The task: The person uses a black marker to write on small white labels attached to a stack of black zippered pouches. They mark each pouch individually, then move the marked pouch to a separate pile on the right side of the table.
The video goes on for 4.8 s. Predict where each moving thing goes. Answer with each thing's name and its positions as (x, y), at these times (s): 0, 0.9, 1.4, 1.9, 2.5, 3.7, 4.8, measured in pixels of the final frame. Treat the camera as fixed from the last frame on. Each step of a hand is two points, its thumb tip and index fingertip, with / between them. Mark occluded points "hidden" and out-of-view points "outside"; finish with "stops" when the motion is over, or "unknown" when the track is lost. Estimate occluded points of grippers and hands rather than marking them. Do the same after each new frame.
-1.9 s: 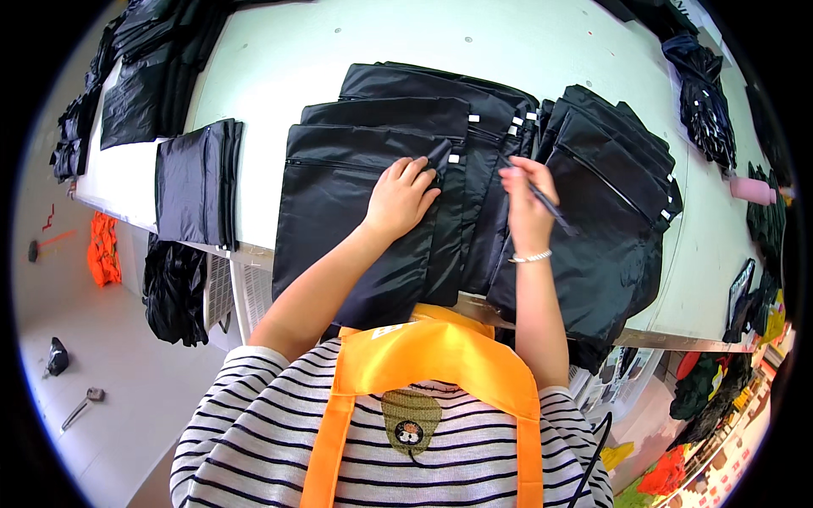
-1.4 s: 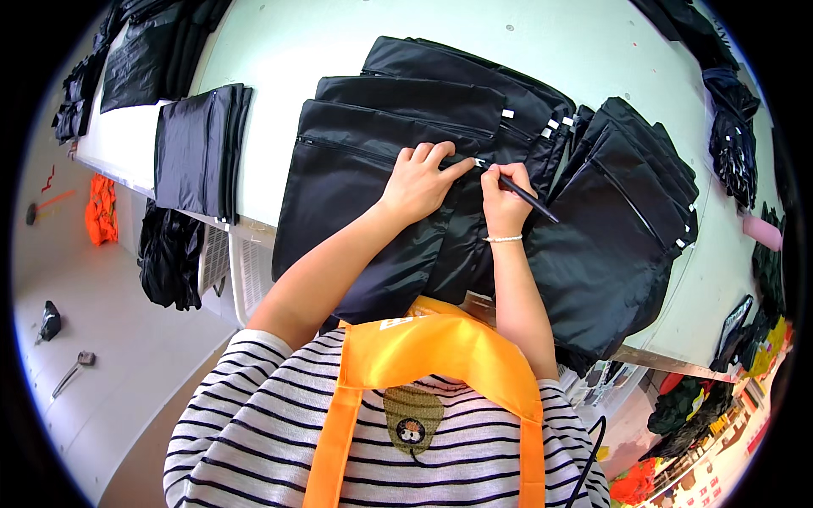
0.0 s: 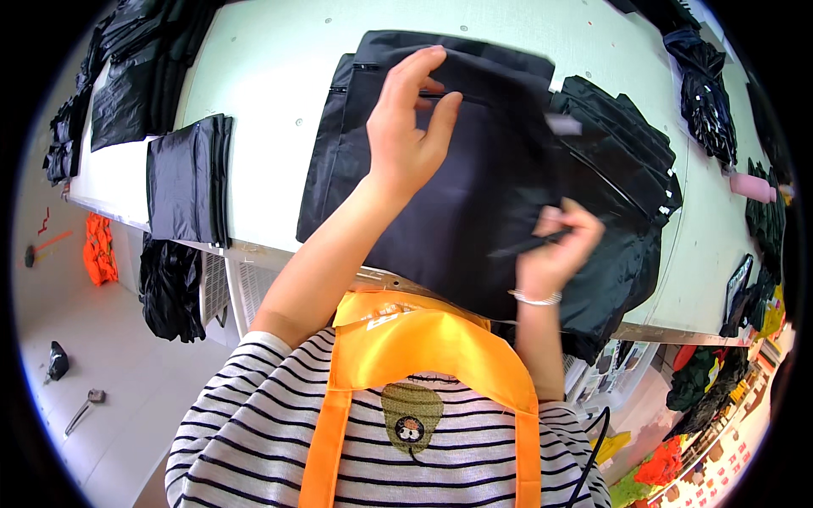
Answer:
black marker pen: (533, 243) (554, 179) (507, 140) (503, 145) (504, 146) (450, 224) (507, 172)
black zippered pouch: (464, 184) (598, 231) (598, 231) (598, 231) (598, 231) (598, 231) hidden
black zippered pouch: (349, 159) (373, 195) (368, 191) (368, 192) (368, 193) (377, 182) (586, 227)
black zippered pouch: hidden (390, 77) (390, 77) (390, 77) (390, 77) (390, 77) (362, 225)
left hand: (449, 96)/(444, 61) (457, 148)/(452, 112) (450, 147)/(453, 122) unknown
right hand: (551, 209)/(566, 214) (523, 152)/(522, 143) (469, 120)/(477, 126) (468, 120)/(475, 129) (470, 120)/(476, 128) (467, 210)/(475, 198) (466, 149)/(474, 155)

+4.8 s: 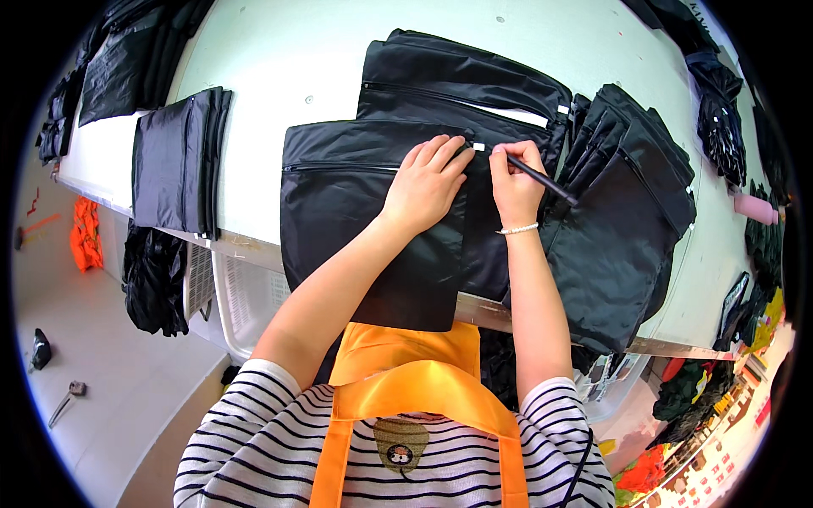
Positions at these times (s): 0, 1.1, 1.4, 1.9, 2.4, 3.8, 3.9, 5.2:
black marker pen: (536, 175) (472, 223) (630, 292) (626, 251) (505, 205) (538, 171) (538, 171) (612, 219)
black zippered pouch: (372, 222) (378, 219) (561, 217) (611, 241) (611, 241) (611, 241) (611, 241) hidden
black zippered pouch: (460, 112) (460, 112) (460, 112) (390, 213) (386, 217) (387, 214) (387, 214) (619, 238)
black zippered pouch: hidden hidden hidden (472, 100) (472, 100) (472, 100) (472, 100) (385, 209)
left hand: (462, 178)/(471, 151) (427, 140)/(426, 125) (517, 123)/(515, 78) (461, 169)/(464, 130) (445, 148)/(451, 135) (466, 154)/(485, 137) (467, 154)/(485, 137) (477, 174)/(479, 143)
right hand: (494, 146)/(501, 153) (466, 203)/(487, 186) (630, 261)/(641, 271) (625, 216)/(622, 198) (486, 164)/(486, 152) (501, 138)/(508, 149) (502, 138)/(509, 149) (592, 177)/(592, 160)

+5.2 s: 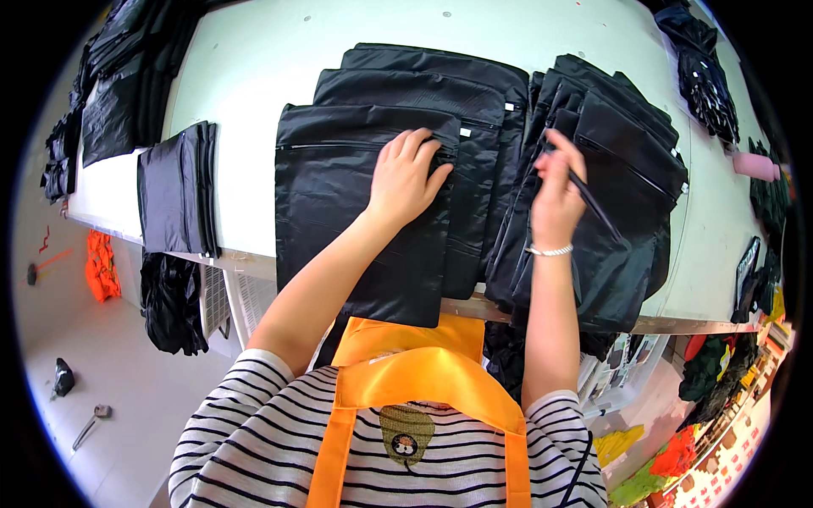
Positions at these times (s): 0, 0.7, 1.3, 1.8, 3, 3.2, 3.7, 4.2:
black marker pen: (584, 193) (514, 163) (511, 167) (584, 263) (504, 165) (500, 166) (456, 199) (637, 262)
black zippered pouch: (362, 213) (364, 212) (366, 212) (522, 198) (590, 213) (590, 213) (590, 213) hidden
black zippered pouch: (419, 94) (404, 90) (404, 90) (404, 90) (356, 221) (356, 221) (354, 221) (550, 213)
left hand: (445, 169)/(442, 138) (453, 158)/(462, 136) (441, 145)/(439, 108) (450, 108)/(439, 63) (443, 170)/(445, 145) (443, 169)/(445, 144) (417, 155)/(413, 125) (461, 136)/(446, 92)
right hand: (556, 152)/(555, 135) (478, 134)/(485, 145) (491, 134)/(490, 128) (594, 258)/(602, 245) (466, 140)/(473, 148) (462, 142)/(469, 148) (454, 169)/(463, 163) (629, 237)/(644, 246)

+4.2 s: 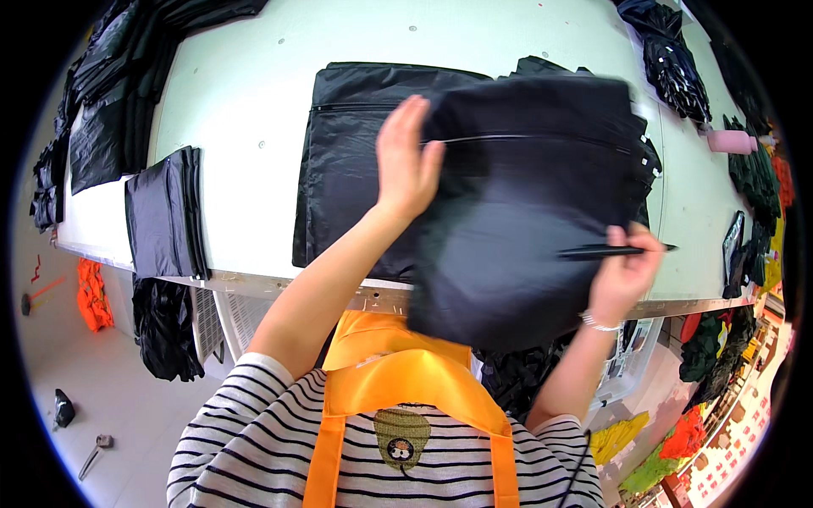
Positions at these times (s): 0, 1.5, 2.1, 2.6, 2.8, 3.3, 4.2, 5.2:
black marker pen: (615, 250) (492, 158) (437, 198) (662, 245) (650, 234) (489, 159) (485, 165) (636, 238)
black zippered pouch: (523, 210) (573, 198) (573, 198) hidden hidden hidden hidden hidden
black zippered pouch: (349, 165) (352, 214) (353, 220) (574, 190) (568, 199) (573, 195) (573, 195) hidden
black zippered pouch: hidden (412, 105) (412, 105) (412, 105) (391, 177) (343, 216) (343, 217) (570, 204)
left hand: (435, 144)/(419, 104) (438, 158)/(441, 137) (402, 140)/(401, 125) (480, 125)/(476, 89) (464, 157)/(458, 117) (425, 164)/(427, 139) (421, 162)/(421, 134) (456, 154)/(457, 117)
right hand: (605, 227)/(621, 235) (455, 136)/(463, 143) (435, 190)/(443, 175) (659, 237)/(665, 237) (649, 217)/(655, 219) (451, 135)/(454, 132) (447, 139)/(454, 147) (638, 221)/(646, 232)

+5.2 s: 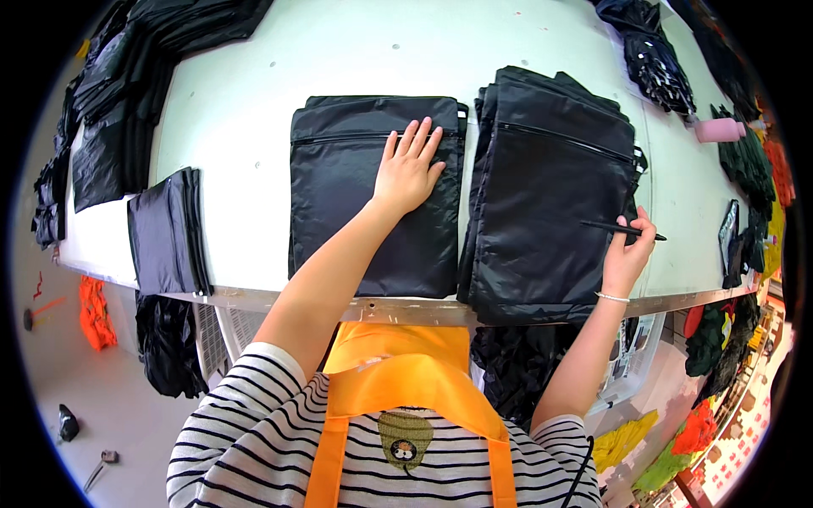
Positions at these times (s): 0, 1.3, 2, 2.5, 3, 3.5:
black marker pen: (622, 230) (449, 177) (400, 263) (637, 245) (475, 172) (459, 171)
black zippered pouch: (376, 197) (329, 240) (330, 245) (567, 194) stops
black zippered pouch: hidden (374, 132) (374, 132) (369, 201) (336, 233) (337, 232)
left hand: (440, 164)/(438, 129) (400, 188)/(400, 164) (368, 171)/(363, 148) (437, 169)/(434, 135) (404, 175)/(408, 154) (409, 178)/(413, 158)
right hand: (622, 213)/(632, 223) (414, 159)/(424, 167) (389, 264)/(393, 251) (635, 234)/(644, 239) (447, 157)/(445, 152) (427, 154)/(437, 164)

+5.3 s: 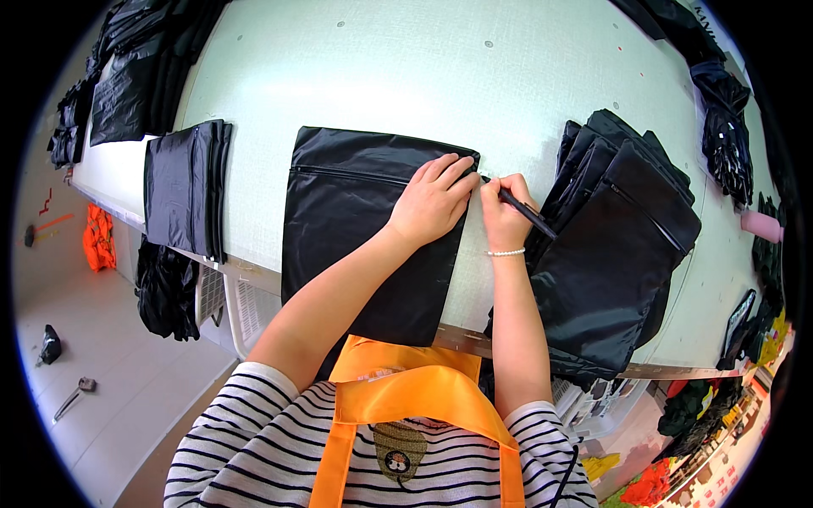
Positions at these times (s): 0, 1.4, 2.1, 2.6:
black marker pen: (521, 207) (620, 402) hidden hidden
left hand: (465, 196)/(477, 175) (550, 406)/(545, 402) (624, 305)/(651, 251) (523, 247)/(507, 208)
right hand: (491, 178)/(498, 191) (644, 389)/(592, 399) (736, 285)/(724, 274) (744, 200)/(736, 203)

